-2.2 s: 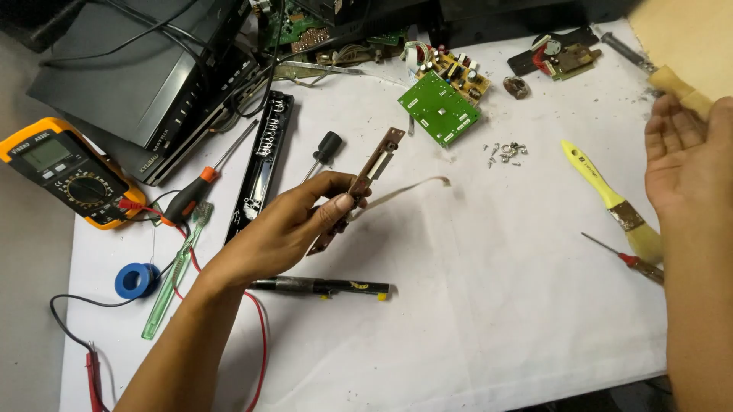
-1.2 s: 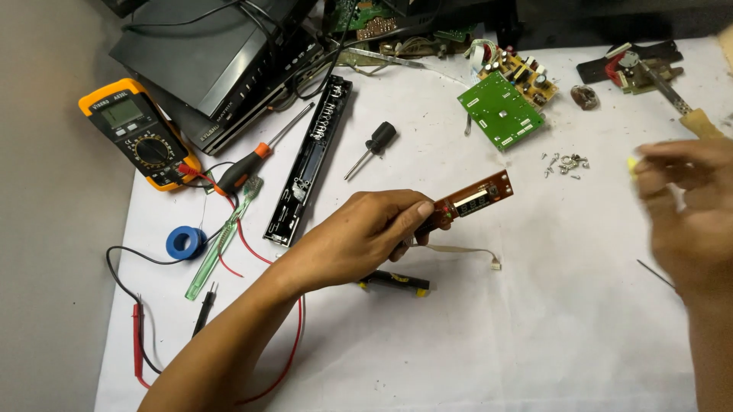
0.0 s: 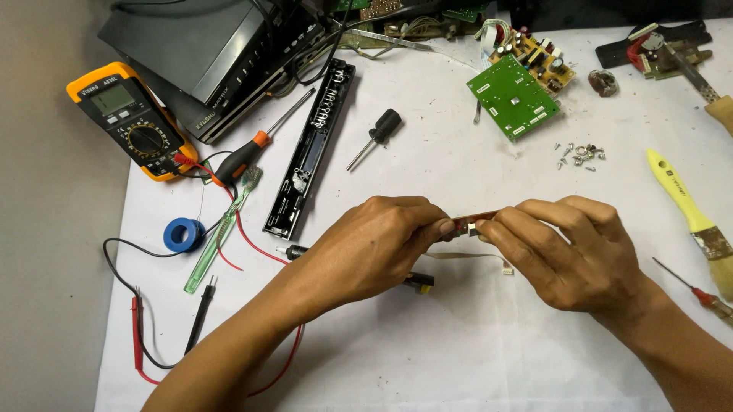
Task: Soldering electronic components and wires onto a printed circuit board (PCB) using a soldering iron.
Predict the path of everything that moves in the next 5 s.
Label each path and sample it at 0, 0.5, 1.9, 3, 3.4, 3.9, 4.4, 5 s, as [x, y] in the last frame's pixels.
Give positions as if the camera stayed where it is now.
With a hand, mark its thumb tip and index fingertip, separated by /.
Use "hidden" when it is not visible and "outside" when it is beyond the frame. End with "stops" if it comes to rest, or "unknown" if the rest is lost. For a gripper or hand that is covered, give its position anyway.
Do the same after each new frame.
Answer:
narrow green and brown circuit board with ribbon cable: [463, 224] [442, 194] [414, 150] [417, 167] [434, 170] [426, 170] [400, 194] [400, 194]
clear-handled screwdriver with red collar: [701, 295] [701, 295] [682, 292] [598, 232] [583, 153] [562, 179] [548, 212] [588, 181]
left hand: [446, 225]/[437, 241] [436, 211]/[435, 178] [401, 161]/[419, 150] [405, 174]/[423, 169] [415, 180]/[433, 167] [413, 186]/[416, 158] [443, 225]/[444, 183] [508, 255]/[495, 240]
right hand: [495, 225]/[487, 220] [528, 221]/[540, 200] [689, 290]/[703, 271] [605, 244]/[601, 230] [580, 143]/[558, 164] [569, 161]/[544, 187] [576, 164]/[547, 183] [618, 175]/[579, 187]

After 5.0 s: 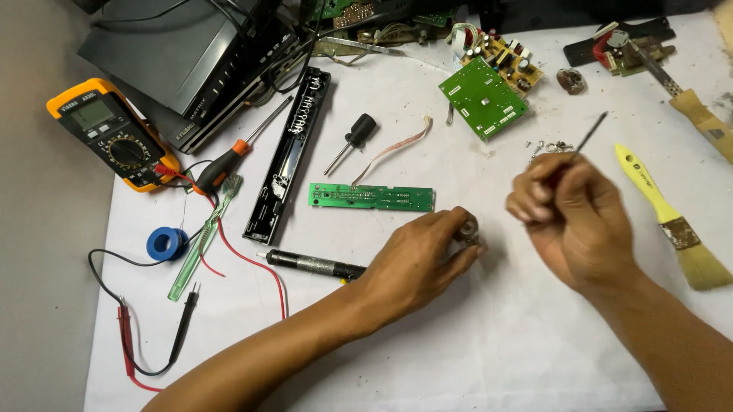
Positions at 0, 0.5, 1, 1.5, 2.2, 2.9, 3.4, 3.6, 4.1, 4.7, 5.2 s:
narrow green and brown circuit board with ribbon cable: [372, 198] [372, 198] [372, 198] [372, 198] [391, 184] [404, 185] [413, 188] stops
clear-handled screwdriver with red collar: [554, 177] [463, 233] [474, 246] [483, 263] [492, 207] [488, 204] [479, 205] [472, 208] [465, 218] [461, 221] [454, 221]
left hand: [479, 252]/[467, 238] [437, 235]/[439, 225] [443, 241]/[447, 232] [460, 253]/[458, 247] [391, 195]/[393, 176] [391, 194]/[407, 171] [405, 197]/[414, 170] [411, 201]/[414, 171] [412, 204]/[412, 171] [418, 209]/[411, 188] [418, 204]/[409, 185]
right hand: [574, 171]/[539, 184] [494, 234]/[512, 223] [485, 261]/[474, 227] [479, 278]/[484, 260] [497, 215]/[495, 194] [494, 211]/[495, 195] [485, 211]/[486, 195] [477, 213]/[480, 202] [468, 224]/[466, 211] [464, 225]/[459, 213] [467, 234]/[452, 212]

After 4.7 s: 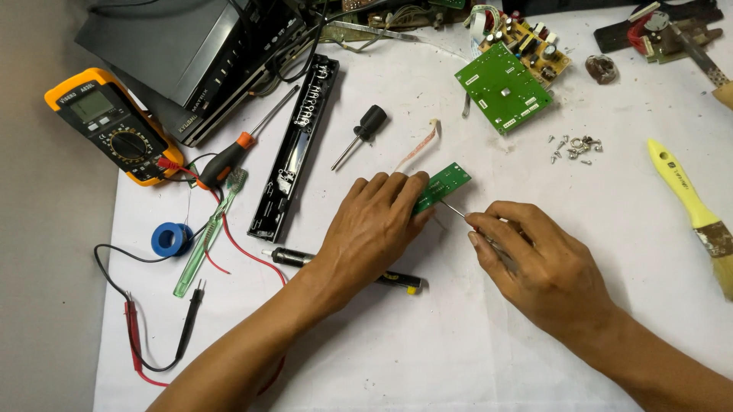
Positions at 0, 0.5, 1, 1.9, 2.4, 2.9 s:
narrow green and brown circuit board with ribbon cable: [425, 196] [424, 192] [413, 193] [396, 191] [387, 188] [400, 201]
soldering iron with wooden handle: [722, 87] [722, 87] [722, 87] hidden hidden [559, 207]
clear-handled screwdriver with red collar: [474, 223] [467, 223] [456, 237] [436, 236] [429, 232] [436, 249]
left hand: [428, 209]/[421, 186] [428, 204]/[419, 184] [444, 212]/[404, 184] [433, 223]/[384, 180] [427, 219]/[377, 176] [437, 238]/[389, 182]
right hand: [478, 228]/[473, 214] [481, 237]/[465, 214] [448, 263]/[449, 227] unknown

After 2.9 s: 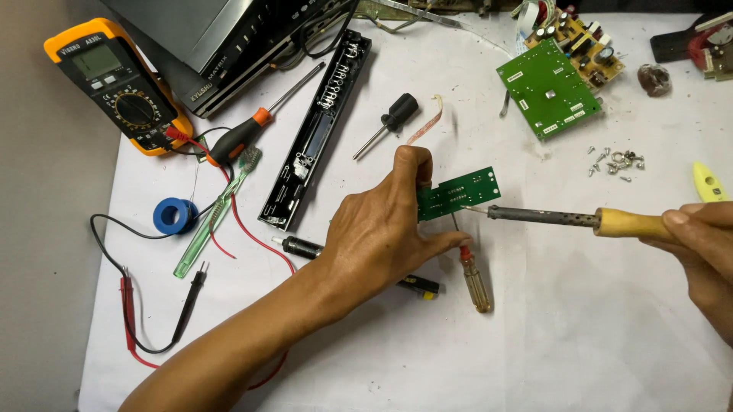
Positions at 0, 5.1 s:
narrow green and brown circuit board with ribbon cable: [435, 200] [441, 222]
left hand: [466, 241]/[422, 177] [474, 257]/[442, 198]

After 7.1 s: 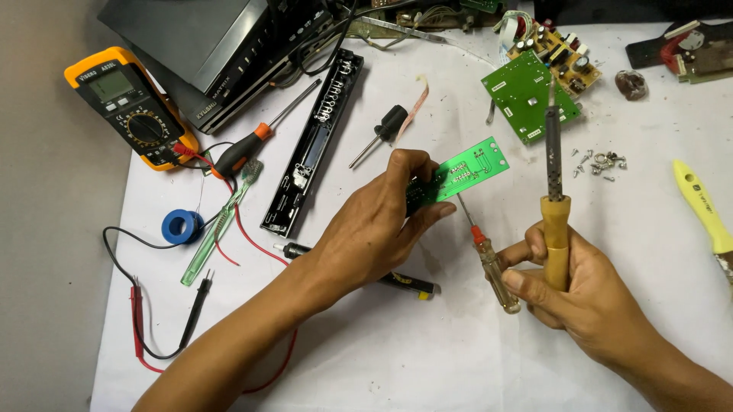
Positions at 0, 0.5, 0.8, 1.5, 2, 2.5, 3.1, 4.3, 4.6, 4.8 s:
narrow green and brown circuit board with ribbon cable: [441, 183] [425, 198] [419, 202] [427, 222] [428, 225] [429, 227] stops
soldering iron with wooden handle: [555, 204] [538, 210] [605, 186] [594, 225] [585, 226] [590, 228] [603, 230] stops
clear-handled screwdriver with red collar: [478, 235] [462, 245] [444, 248] [445, 271] [446, 273] [447, 276] [446, 278] stops
left hand: [448, 210]/[425, 179] [461, 229]/[415, 174] [445, 237]/[411, 182] [450, 261]/[422, 202] [453, 263]/[423, 205] [454, 267]/[424, 209] stops
right hand: [510, 276]/[539, 259] [503, 268]/[525, 255] [630, 216]/[648, 189] [642, 221]/[641, 211] [633, 220]/[630, 208] [638, 225]/[637, 212] [657, 232]/[650, 222] [659, 232]/[657, 224] [652, 235]/[646, 218] [656, 238]/[648, 219]

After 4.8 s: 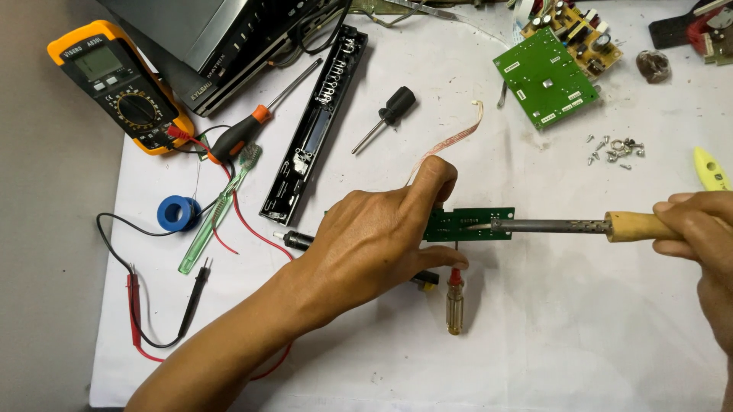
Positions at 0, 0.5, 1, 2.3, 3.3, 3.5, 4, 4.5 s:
narrow green and brown circuit board with ribbon cable: [435, 224] [435, 224] [439, 229] [440, 232] [440, 232] [439, 231] [427, 202] [441, 187]
soldering iron with wooden handle: [612, 227] [611, 225] [610, 224] [621, 225] [630, 226] [626, 225] [690, 181] [562, 221]
clear-handled screwdriver with red collar: [455, 277] [455, 277] [457, 281] [458, 284] [458, 285] [458, 284] [465, 264] [476, 241]
left hand: [459, 264]/[431, 202] [462, 264]/[431, 201] [465, 270]/[434, 209] [463, 272]/[435, 212] [464, 272]/[435, 210] [464, 271]/[435, 211] [464, 249]/[413, 170] [472, 217]/[409, 169]

